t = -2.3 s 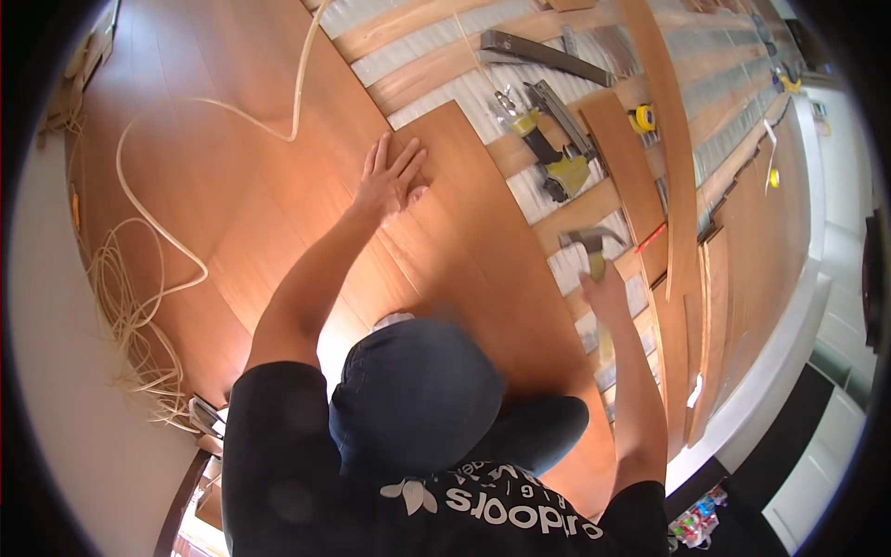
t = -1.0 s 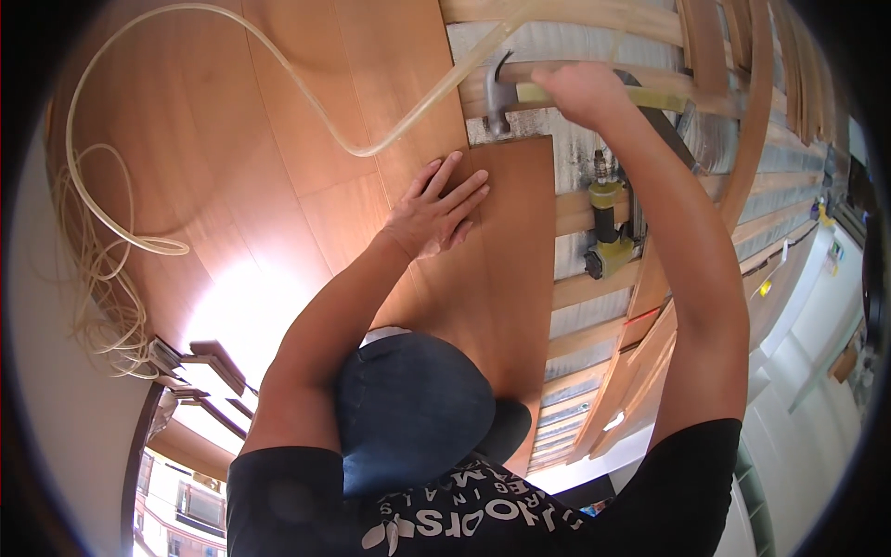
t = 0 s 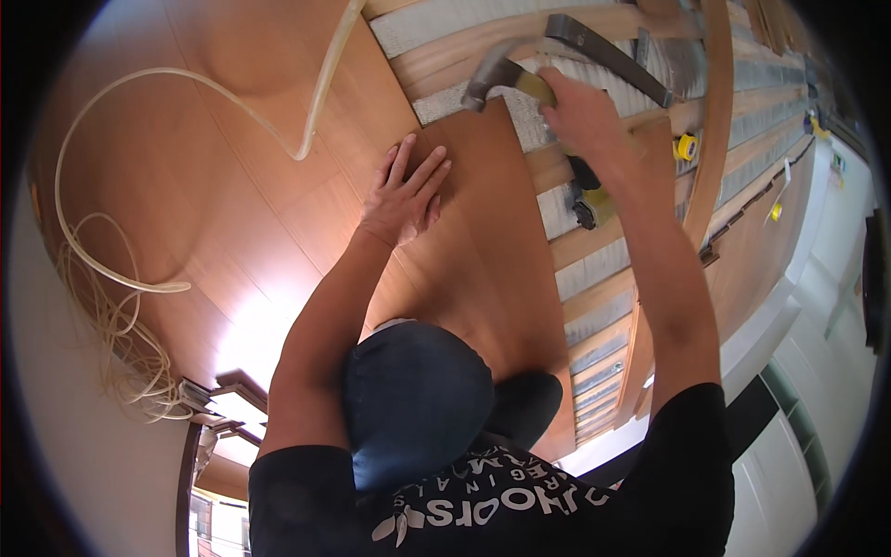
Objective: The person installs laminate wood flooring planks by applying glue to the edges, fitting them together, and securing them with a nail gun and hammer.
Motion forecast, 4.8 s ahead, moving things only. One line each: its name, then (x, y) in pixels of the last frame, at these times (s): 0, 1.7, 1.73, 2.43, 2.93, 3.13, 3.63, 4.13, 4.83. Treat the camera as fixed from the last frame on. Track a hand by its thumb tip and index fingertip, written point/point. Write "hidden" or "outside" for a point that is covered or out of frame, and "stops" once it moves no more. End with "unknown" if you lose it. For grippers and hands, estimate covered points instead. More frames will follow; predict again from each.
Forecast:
claw hammer with yellow-green handle: (533, 86) (603, 300) stops
yellow-green pneumatic nail gun: (589, 192) (637, 249) (636, 250) (579, 205) (581, 216) (588, 224) (605, 295) (600, 285) (598, 297)
left hand: (437, 199)/(447, 164) (482, 87)/(478, 91) (483, 87)/(478, 92) (477, 92)/(474, 96) (477, 88)/(471, 93) (479, 90)/(472, 94) (480, 84)/(475, 90) (479, 83)/(472, 88) (472, 80)/(463, 85)
right hand: (548, 106)/(545, 84) (607, 260)/(602, 261) (603, 270)/(599, 272) (547, 226)/(543, 205) (547, 241)/(540, 219) (556, 247)/(548, 229) (578, 316)/(573, 299) (575, 306)/(567, 288) (575, 319)/(566, 298)

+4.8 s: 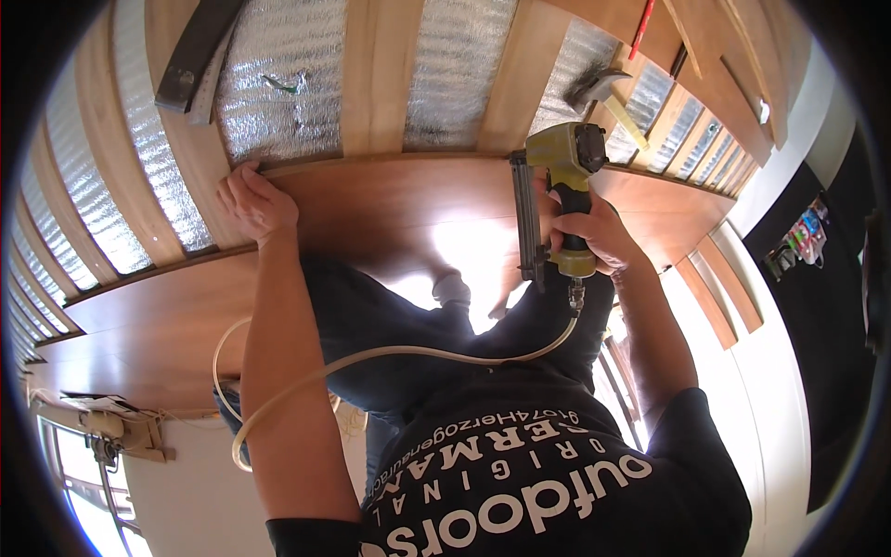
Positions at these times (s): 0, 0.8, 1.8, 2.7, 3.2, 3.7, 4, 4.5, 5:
yellow-green pneumatic nail gun: (564, 188) (569, 192) (640, 162) (624, 236) (629, 249) (676, 230) (654, 203) (618, 185) (619, 190)
left hand: (249, 168)/(255, 164) (250, 166)/(256, 162) (236, 161)/(240, 155) (409, 323)/(403, 303) (532, 323)/(543, 302) (533, 177)/(533, 170) (525, 131)/(532, 127) (524, 140)/(533, 136) (524, 140)/(533, 138)
right hand: (557, 223)/(545, 186) (563, 222)/(553, 195) (633, 169)/(632, 177) (631, 235)/(628, 229) (629, 251)/(627, 245) (661, 257)/(668, 232) (644, 241)/(644, 215) (621, 222)/(606, 189) (623, 229)/(606, 194)

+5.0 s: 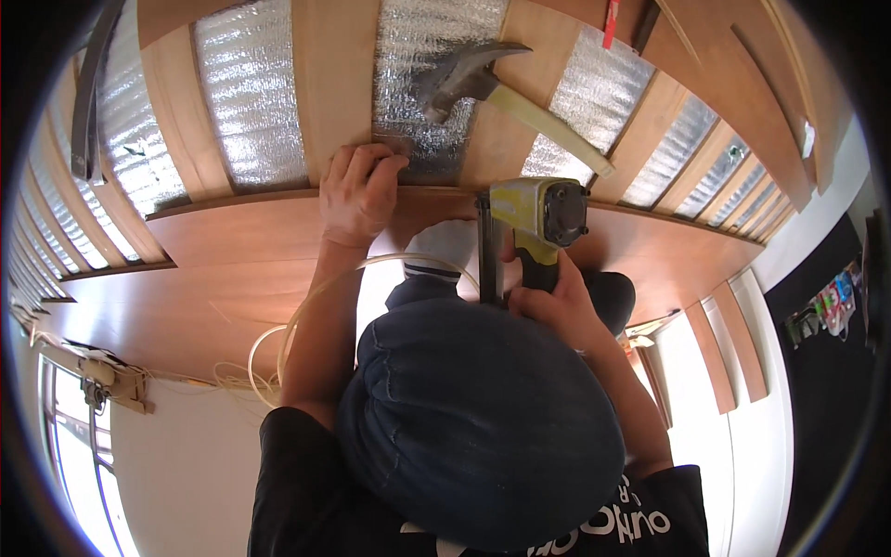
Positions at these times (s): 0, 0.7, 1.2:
yellow-green pneumatic nail gun: (530, 237) (552, 244) (644, 258)
left hand: (392, 164)/(402, 160) (381, 163)/(397, 159) (535, 242)/(537, 243)
right hand: (519, 297)/(511, 241) (540, 298)/(532, 257) (635, 298)/(628, 251)

